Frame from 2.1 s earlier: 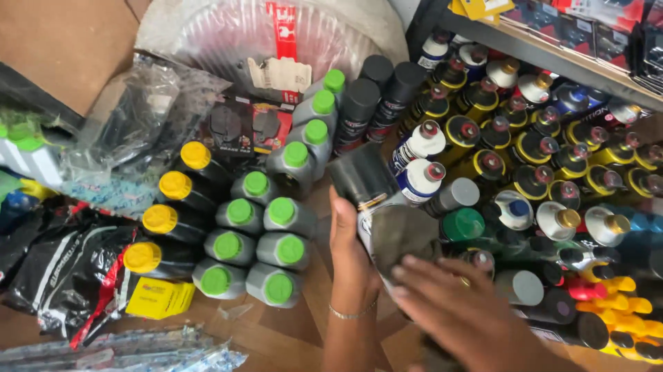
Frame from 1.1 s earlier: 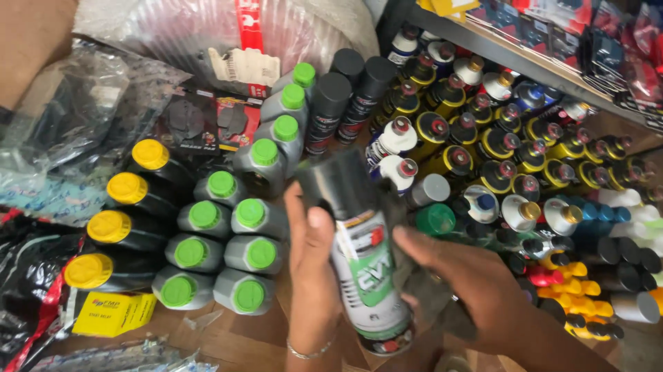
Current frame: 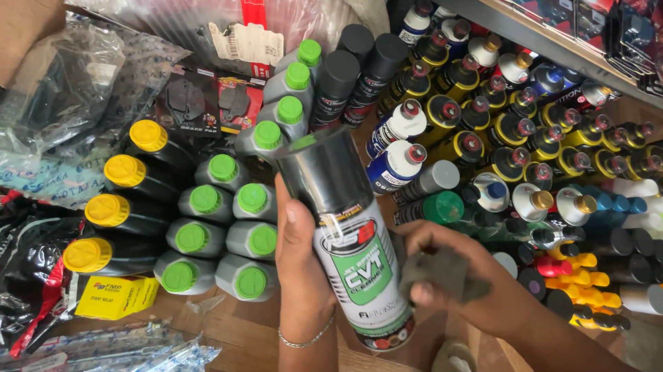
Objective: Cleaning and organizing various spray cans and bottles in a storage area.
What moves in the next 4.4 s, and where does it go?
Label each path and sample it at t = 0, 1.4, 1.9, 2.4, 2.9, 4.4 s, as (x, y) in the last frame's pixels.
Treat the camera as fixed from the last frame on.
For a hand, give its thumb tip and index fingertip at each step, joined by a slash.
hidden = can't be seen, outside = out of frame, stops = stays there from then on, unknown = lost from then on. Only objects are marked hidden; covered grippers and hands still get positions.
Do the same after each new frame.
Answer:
CVT cleaner spray can: (354, 253) (399, 259) (412, 264) (416, 242) (412, 218) (410, 268)
black cap of CVT cleaner can: (323, 170) (320, 192) (302, 200) (307, 214) (356, 193) (390, 208)
dark olive cleaning cloth: (440, 274) (432, 222) (476, 235) (488, 260) (474, 245) (460, 245)
left hand: (286, 205)/(307, 153) (264, 199)/(332, 153) (252, 232)/(317, 175) (252, 242)/(324, 181) (334, 202)/(315, 151) (358, 219)/(383, 167)
right hand: (417, 298)/(423, 262) (412, 316)/(392, 263) (411, 321)/(409, 247) (435, 266)/(465, 204) (436, 256)/(465, 188) (403, 310)/(397, 246)

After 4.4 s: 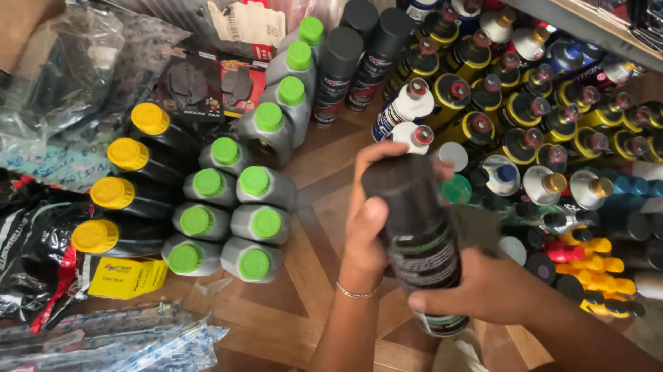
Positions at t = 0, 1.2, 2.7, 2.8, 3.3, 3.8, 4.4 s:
CVT cleaner spray can: (423, 253) (371, 84) (362, 93) stops
black cap of CVT cleaner can: (402, 191) (381, 67) (369, 75) stops
dark olive cleaning cloth: (477, 229) (369, 277) (396, 303) (393, 317) (398, 302) (430, 254) (428, 357)
green-capped spray paint can: (454, 190) (454, 190) (450, 192) (435, 188) (375, 164) (400, 209) (402, 351)
left hand: (367, 202)/(394, 148) (357, 132)/(375, 101) (440, 214)/(429, 177) (428, 201)/(418, 166) (309, 137)/(300, 81) (283, 181)/(338, 127) (235, 316)/(349, 299)
right hand: (416, 296)/(410, 230) (393, 315)/(375, 306) (408, 351)/(406, 341) (413, 359)/(412, 350) (448, 355)/(433, 337) (425, 308)/(436, 252) outside/(354, 269)

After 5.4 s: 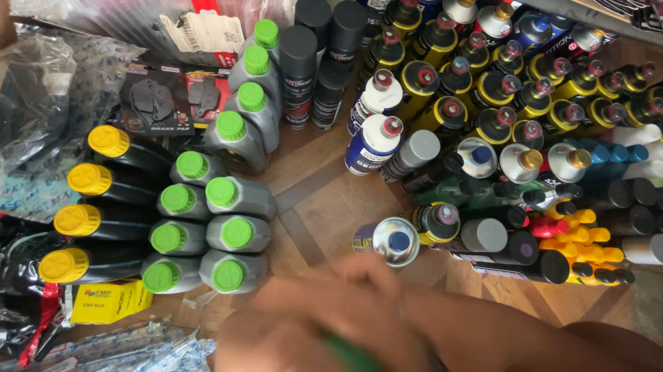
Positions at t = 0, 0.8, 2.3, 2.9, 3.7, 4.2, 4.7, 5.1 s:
dark olive cleaning cloth: hidden (334, 354) hidden (369, 348) (364, 361) (379, 357) (377, 245) (402, 295)
green-capped spray paint can: (347, 353) (326, 144) (293, 117) stops
gray-capped spray paint can: (410, 156) (410, 156) (412, 151) (409, 132) (379, 161) (269, 163) (283, 243) (343, 247)
left hand: outside (352, 170)/(333, 111) (396, 156)/(426, 136) (432, 138)/(427, 82) (366, 114)/(357, 69) (161, 111)/(187, 88) (193, 163)/(247, 134) (246, 204)/(302, 166)
right hand: outside (357, 344)/(337, 319) (383, 333)/(367, 309) (390, 335)/(371, 311) (383, 351)/(352, 323) (376, 362)/(350, 328) (370, 290)/(366, 213) (356, 357)/(341, 258)

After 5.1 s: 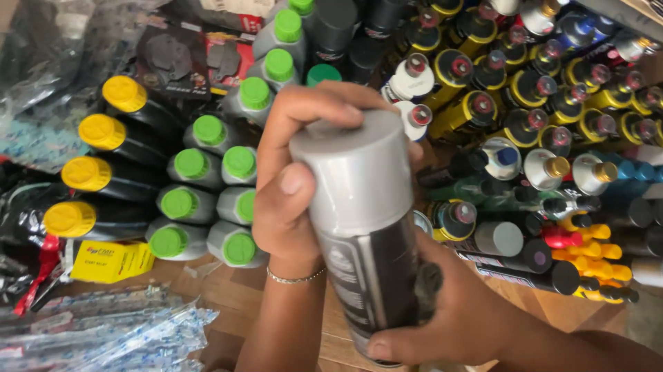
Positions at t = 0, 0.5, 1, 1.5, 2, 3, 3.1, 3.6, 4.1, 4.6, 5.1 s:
dark olive cleaning cloth: (427, 289) (433, 241) (442, 234) (450, 227) (459, 220) (516, 200) (519, 179) (490, 165) (510, 183) (507, 177) (511, 158)
gray-capped spray paint can: (368, 232) (381, 182) (467, 246) (490, 267) (409, 192) (473, 168) (463, 163) (377, 107) (384, 100) (357, 94) (357, 94)
left hand: (293, 170)/(351, 136) (372, 120)/(338, 80) (362, 140)/(394, 93) (424, 188)/(430, 111) (349, 96)/(356, 76) (499, 194)/(485, 111) (488, 193)/(476, 111) (386, 127)/(372, 78) (373, 119)/(374, 79) (399, 139)/(389, 103) (414, 250)/(434, 223)
right hand: (374, 349)/(361, 244) (379, 256)/(426, 153) (501, 279)/(413, 236) (556, 273)/(404, 241) (416, 263)/(409, 171) (455, 229)/(457, 164) (462, 209)/(461, 149) (461, 186)/(461, 134) (488, 193)/(485, 151) (490, 190)/(486, 151) (498, 171)/(489, 133)

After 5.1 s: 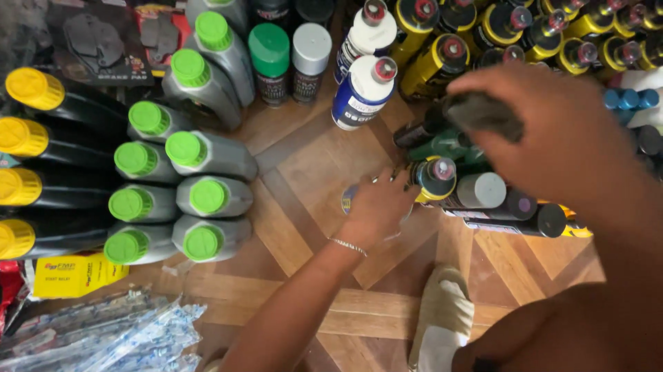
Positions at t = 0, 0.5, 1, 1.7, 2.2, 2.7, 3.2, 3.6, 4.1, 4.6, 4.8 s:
dark olive cleaning cloth: (485, 116) (489, 161) (513, 183) (424, 160) (375, 267) (485, 119) (406, 160) (400, 174) (403, 174) (410, 160) (442, 138)
gray-capped spray paint can: (473, 191) (473, 191) (471, 223) (407, 193) (396, 148) (428, 207) (364, 121) (311, 108) (278, 106) (279, 106) (295, 103)
left hand: (396, 223)/(415, 192) (416, 206)/(427, 163) (435, 240)/(451, 175) (387, 143)/(425, 126) (351, 142)/(399, 113) (416, 197)/(447, 124) (371, 104)/(341, 62) (346, 119)/(306, 56) (294, 122)/(273, 83) (302, 124)/(273, 67) (303, 121)/(297, 76)
right hand: (471, 133)/(457, 88) (485, 214)/(482, 168) (509, 219)/(509, 197) (411, 163)/(411, 109) (357, 238)/(336, 205) (472, 112)/(471, 66) (394, 180)/(407, 93) (386, 193)/(368, 120) (390, 194)/(366, 129) (393, 178)/(372, 120) (417, 153)/(402, 106)

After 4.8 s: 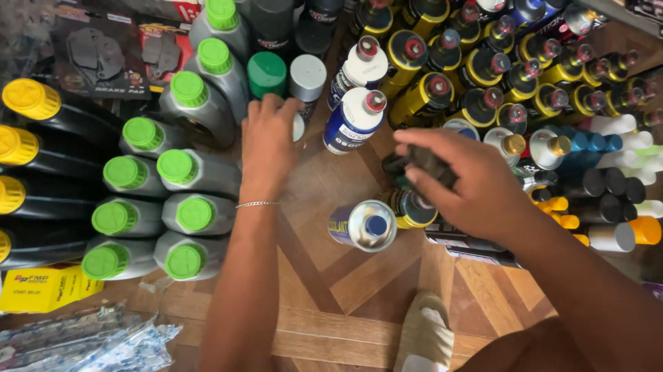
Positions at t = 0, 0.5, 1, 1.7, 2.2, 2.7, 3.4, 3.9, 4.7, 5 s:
dark olive cleaning cloth: (430, 167) (470, 153) (465, 187) (491, 215) (512, 238) (461, 149) hidden hidden (486, 141) (464, 159)
gray-capped spray paint can: (294, 128) (319, 112) (325, 115) (320, 114) (292, 127) stops
black spray can with purple dot on cap: (461, 235) (461, 235) (461, 235) (467, 227) (441, 254) (327, 298) hidden (331, 282) hidden (250, 147)
left hand: (300, 145)/(297, 104) (319, 135)/(328, 95) (320, 134)/(333, 101) (332, 127)/(329, 90) (420, 186)/(424, 149) (410, 173)/(447, 154) (254, 116)/(312, 94) (478, 197)/(425, 119) (411, 212)/(386, 111) (299, 159)/(264, 108)
right hand: (407, 180)/(394, 137) (444, 159)/(436, 122) (452, 197)/(453, 170) (496, 254)/(468, 216) (503, 261)/(453, 225) (467, 114)/(441, 108) (354, 232)/(364, 127) (457, 191)/(511, 62) (443, 190)/(460, 91) (431, 168)/(425, 121)

